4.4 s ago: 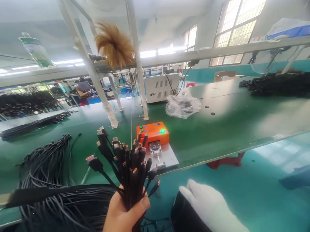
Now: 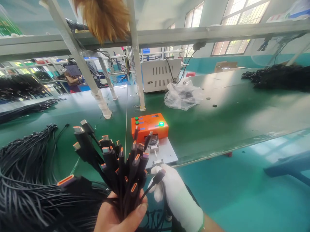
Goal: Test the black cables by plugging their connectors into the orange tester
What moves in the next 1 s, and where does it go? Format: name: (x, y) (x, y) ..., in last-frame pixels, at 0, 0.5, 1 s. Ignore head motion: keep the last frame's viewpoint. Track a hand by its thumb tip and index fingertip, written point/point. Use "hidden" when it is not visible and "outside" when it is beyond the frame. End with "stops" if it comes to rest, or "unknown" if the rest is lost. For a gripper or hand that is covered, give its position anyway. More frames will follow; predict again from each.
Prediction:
single black cable: (164, 197) (164, 197) (178, 184)
right hand: (155, 166)/(153, 174) (157, 167)/(152, 174) (176, 188)/(176, 173)

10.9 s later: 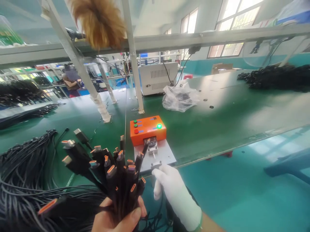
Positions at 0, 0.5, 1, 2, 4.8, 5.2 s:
bundle of black cables: hidden (123, 182) (123, 177) (115, 179) hidden (101, 188)
single black cable: (162, 197) (180, 204) hidden hidden hidden hidden
single black cable: hidden hidden hidden (143, 181) (163, 197) (175, 203)
right hand: (155, 170)/(158, 181) (175, 193)/(178, 197) (134, 227)/(132, 195) (141, 199)/(139, 180) (157, 169)/(156, 179) (175, 173)/(172, 173)

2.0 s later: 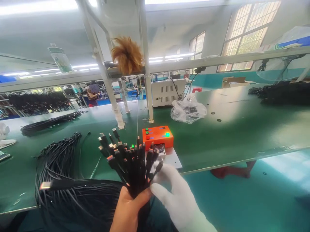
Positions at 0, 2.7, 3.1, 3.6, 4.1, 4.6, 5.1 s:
bundle of black cables: (134, 169) hidden (127, 171) (129, 172) (129, 172) (136, 168) (137, 169)
single black cable: (155, 173) (170, 192) (181, 202) (184, 199) (188, 195) (172, 190) (172, 193)
right hand: (153, 185)/(152, 172) (166, 169)/(165, 177) (182, 175)/(179, 176) outside (196, 193)/(181, 194) (169, 176)/(165, 182) (167, 172)/(164, 179)

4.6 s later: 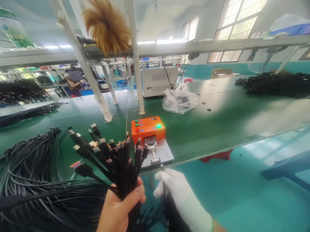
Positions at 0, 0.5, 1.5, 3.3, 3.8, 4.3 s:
bundle of black cables: (121, 169) (123, 170) (115, 175) hidden hidden (121, 173)
single black cable: (163, 187) (163, 190) (161, 189) (162, 191) (161, 189) (169, 194)
left hand: (142, 185)/(139, 185) (145, 185)/(142, 183) (140, 193)/(138, 182) unknown
right hand: (160, 172)/(155, 179) (157, 168)/(155, 175) (156, 164)/(152, 172) (155, 169)/(153, 174) (154, 167)/(154, 172) (165, 191)/(170, 197)

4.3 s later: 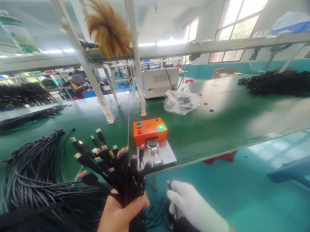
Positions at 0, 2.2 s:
single black cable: (172, 197) (167, 192)
right hand: (168, 193)/(174, 199) (160, 176)/(162, 183)

